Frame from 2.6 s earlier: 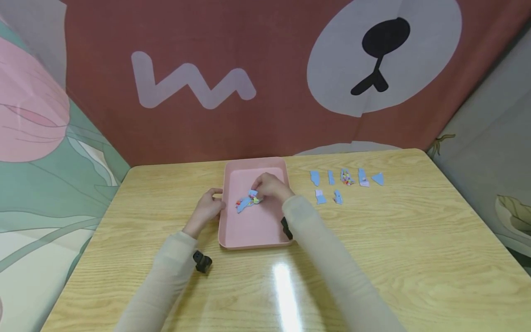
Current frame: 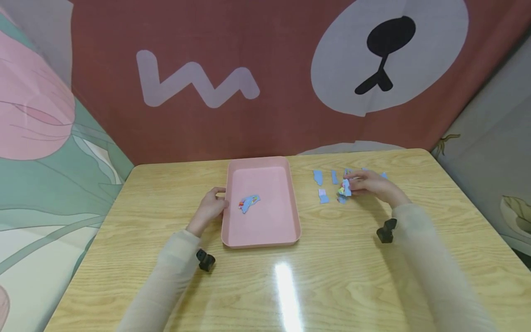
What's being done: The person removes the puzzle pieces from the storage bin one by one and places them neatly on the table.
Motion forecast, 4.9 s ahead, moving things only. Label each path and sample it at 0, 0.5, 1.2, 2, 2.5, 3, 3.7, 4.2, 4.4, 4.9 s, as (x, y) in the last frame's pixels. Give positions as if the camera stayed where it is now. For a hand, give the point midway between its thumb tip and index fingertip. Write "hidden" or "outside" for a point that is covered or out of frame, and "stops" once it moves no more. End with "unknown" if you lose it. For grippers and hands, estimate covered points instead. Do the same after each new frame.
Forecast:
blue puzzle piece with yellow picture detail: (345, 189) (355, 193) stops
right hand: (349, 182) (359, 187) (361, 189) (356, 179) (319, 172) (285, 177) (256, 183) (248, 186) (247, 189) (250, 195)

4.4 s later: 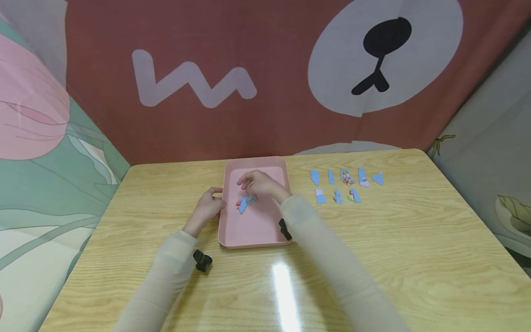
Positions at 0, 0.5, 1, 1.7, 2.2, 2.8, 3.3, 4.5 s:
long plain blue puzzle piece: (244, 205) (244, 205) (243, 204) (243, 204) (244, 201) (245, 186) (263, 179) (334, 174)
right hand: (244, 189) (247, 195) (247, 200) (248, 202) (250, 198) (250, 187) (267, 175) (338, 172)

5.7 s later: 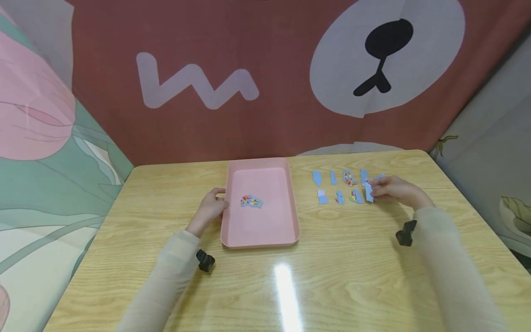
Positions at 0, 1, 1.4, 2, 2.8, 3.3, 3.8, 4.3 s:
right hand: (373, 189) (377, 191) (379, 188) (351, 168) (293, 164) (265, 173) (251, 184) (252, 187)

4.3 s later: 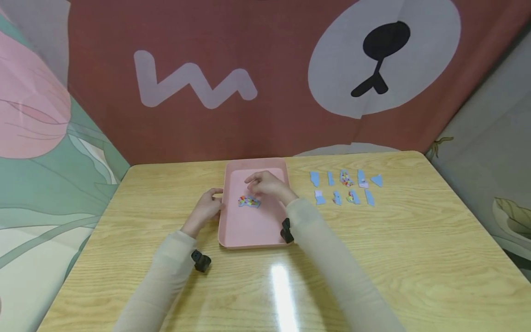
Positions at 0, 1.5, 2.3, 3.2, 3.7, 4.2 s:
blue puzzle piece with colorful balloons: (249, 202) (247, 200) (250, 190) (286, 178) (313, 178) (336, 178)
right hand: (250, 187) (253, 201) (253, 186) (290, 171) (318, 171) (342, 173)

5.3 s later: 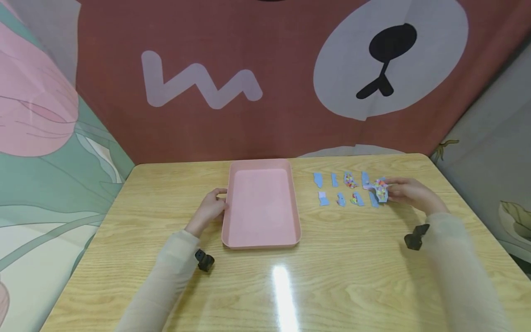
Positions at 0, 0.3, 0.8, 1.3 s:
blue puzzle piece with colorful balloons: (380, 191) (387, 195) (392, 200) hidden
right hand: (388, 185) (394, 189) (396, 193) unknown

